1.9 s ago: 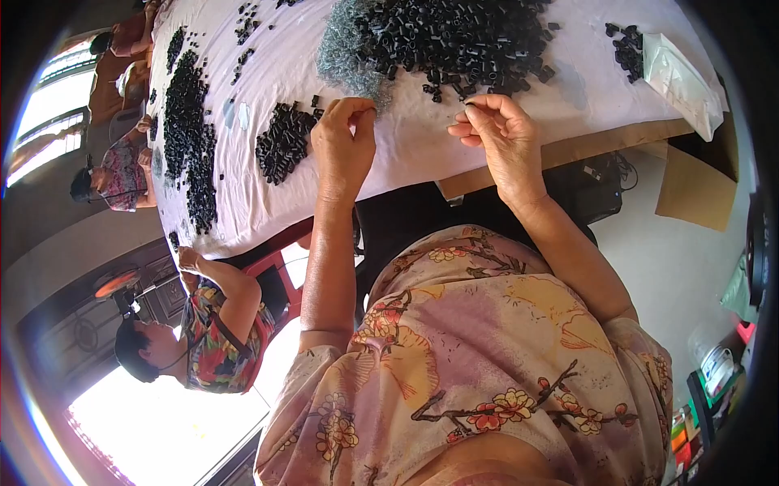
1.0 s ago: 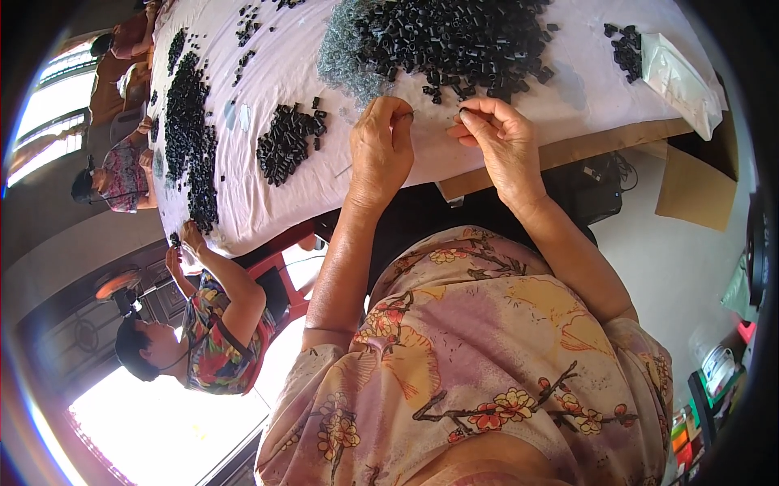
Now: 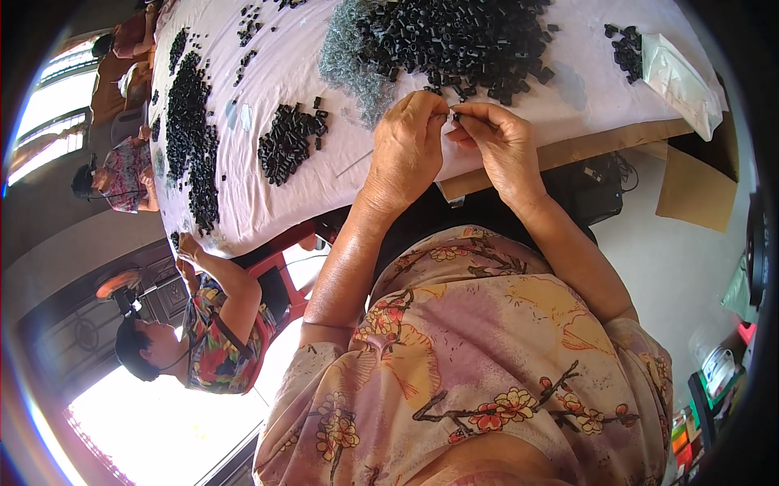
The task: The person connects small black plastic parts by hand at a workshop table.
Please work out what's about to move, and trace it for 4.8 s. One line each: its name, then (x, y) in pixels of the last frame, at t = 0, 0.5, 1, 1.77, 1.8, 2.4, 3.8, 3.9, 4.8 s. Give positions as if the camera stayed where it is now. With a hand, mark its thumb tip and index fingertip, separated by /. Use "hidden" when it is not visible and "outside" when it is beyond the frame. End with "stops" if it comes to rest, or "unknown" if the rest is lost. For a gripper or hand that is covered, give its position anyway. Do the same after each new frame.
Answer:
small black plastic part: (437, 100) (437, 100) (437, 100) (436, 108) (436, 108) (435, 104) (465, 118) (465, 119) (455, 112)
left hand: (438, 117)/(440, 114) (442, 118)/(444, 117) (417, 100)/(420, 97) (425, 118)/(428, 106) (425, 120)/(428, 108) (428, 105)/(427, 99) (461, 127)/(459, 123) (459, 127)/(457, 123) (446, 112)/(449, 106)

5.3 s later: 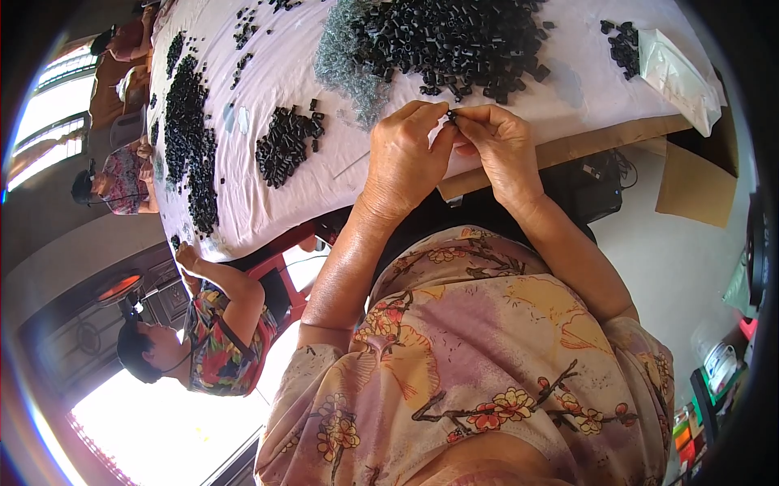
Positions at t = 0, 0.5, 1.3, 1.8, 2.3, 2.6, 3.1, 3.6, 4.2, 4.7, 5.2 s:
small black plastic part: (452, 115) (449, 120) (453, 124) (451, 114) (448, 116) (375, 111) hidden hidden hidden hidden hidden
small black plastic part: (448, 114) (446, 119) (451, 123) (447, 114) (443, 114) (370, 110) hidden hidden hidden hidden hidden
left hand: (447, 127)/(444, 110) (435, 124)/(437, 111) (439, 124)/(441, 122) (446, 126)/(445, 109) (444, 127)/(439, 106) (379, 120)/(368, 107) (310, 112)/(307, 98) (289, 103)/(296, 91) (364, 110)/(355, 87) (420, 98)/(427, 78) (437, 105)/(440, 96)
right hand: (459, 119)/(453, 115) (458, 119)/(451, 115) (457, 122)/(455, 121) (461, 117)/(456, 111) (463, 115)/(455, 112) (468, 112)/(456, 109) (467, 109)/(457, 108) (468, 109)/(457, 106) (473, 109)/(463, 106) (478, 107)/(471, 102) (479, 105)/(473, 100)

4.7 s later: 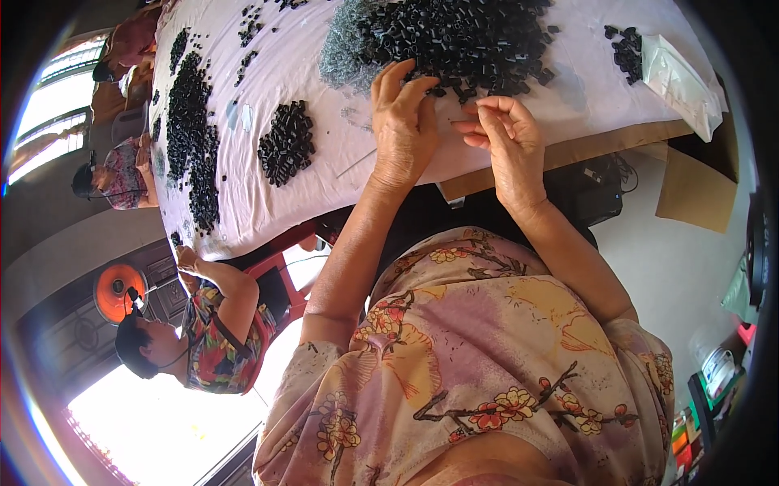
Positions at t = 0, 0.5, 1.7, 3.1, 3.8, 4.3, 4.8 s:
small black plastic part: hidden (446, 100) (447, 104) (465, 107) (461, 114) (457, 116) (455, 121)
tiny metal spring: hidden hidden hidden hidden (368, 126) (408, 132) (446, 114)
left hand: (425, 99)/(432, 79) (441, 107)/(445, 97) (438, 112)/(440, 101) (363, 133)/(361, 127) (361, 130)/(360, 124) (400, 116)/(403, 109) (437, 115)/(440, 107)
right hand: (483, 109)/(476, 104) (484, 107)/(478, 102) (479, 110)/(473, 101) (471, 110)/(462, 111) (466, 115)/(457, 112) (463, 117)/(452, 111) (461, 120)/(451, 118)

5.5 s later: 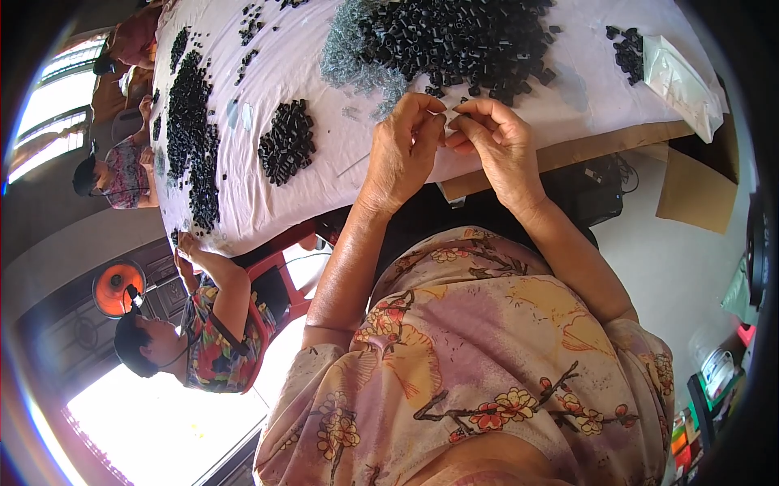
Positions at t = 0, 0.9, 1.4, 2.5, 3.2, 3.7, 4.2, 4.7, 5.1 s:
small black plastic part: (453, 124) (453, 128) hidden (469, 108) (458, 113) (458, 116) stops
small black plastic part: (464, 100) (464, 100) (464, 100) (451, 111) (453, 112) (454, 115) stops
right hand: (461, 120)/(456, 112) (453, 136)/(454, 123) (449, 137)/(448, 130) (476, 111)/(468, 101) (467, 119)/(457, 111) (463, 121)/(459, 116) stops

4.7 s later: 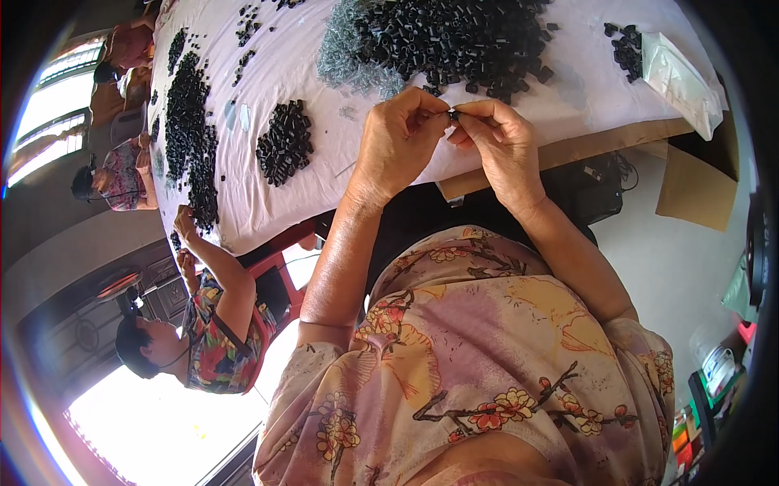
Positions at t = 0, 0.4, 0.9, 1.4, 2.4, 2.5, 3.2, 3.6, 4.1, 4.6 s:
small black plastic part: (454, 114) (455, 118) (457, 110) (421, 113) hidden hidden hidden hidden hidden hidden
small black plastic part: (450, 113) (451, 118) (453, 110) (418, 110) hidden hidden hidden hidden hidden hidden
small black plastic part: hidden hidden hidden (471, 87) (473, 88) (473, 88) (460, 113) (463, 109) (459, 112) (451, 118)
tiny metal spring: hidden hidden hidden hidden hidden hidden hidden hidden (382, 130) (411, 120)
left hand: (443, 119)/(443, 115) (443, 121)/(445, 118) (453, 122)/(451, 106) (422, 120)/(414, 104) (462, 97)/(467, 86) (466, 98)/(470, 85) (451, 118)/(452, 111) (370, 119)/(371, 111) (376, 134)/(374, 128) (406, 121)/(400, 114)
right hand: (462, 119)/(453, 112) (461, 122)/(455, 116) (467, 116)/(459, 108) (473, 111)/(465, 109) (501, 99)/(492, 96) (500, 99)/(491, 96) (465, 113)/(459, 108) (466, 112)/(462, 111) (462, 118)/(453, 103) (458, 121)/(449, 114)

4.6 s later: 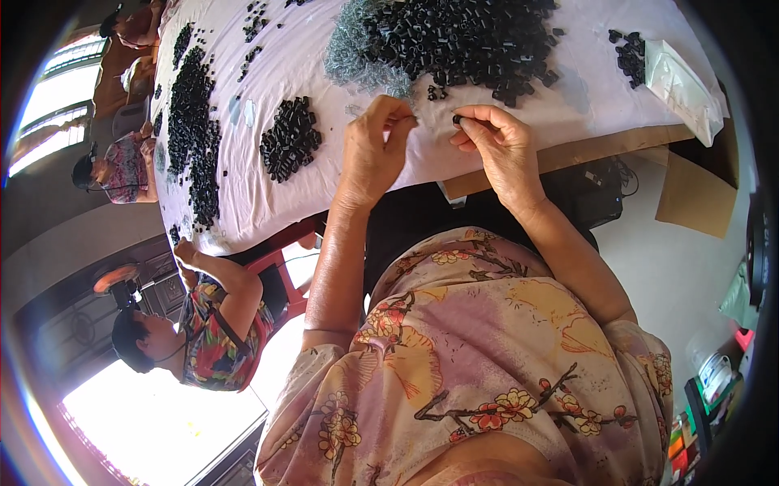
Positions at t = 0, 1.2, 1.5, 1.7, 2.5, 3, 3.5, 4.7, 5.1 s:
small black plastic part: hidden hidden hidden hidden (434, 95) (430, 104) (429, 108) (452, 115) (457, 116)
tiny metal spring: (416, 120) (449, 125) (453, 120) (450, 117) hidden hidden hidden hidden hidden
left hand: (411, 121)/(406, 114) (446, 132)/(443, 115) (445, 124)/(443, 121) (446, 123)/(443, 120) (434, 99)/(430, 94) (432, 110)/(429, 105) (424, 111)/(428, 103) (445, 115)/(449, 106) (448, 117)/(453, 110)

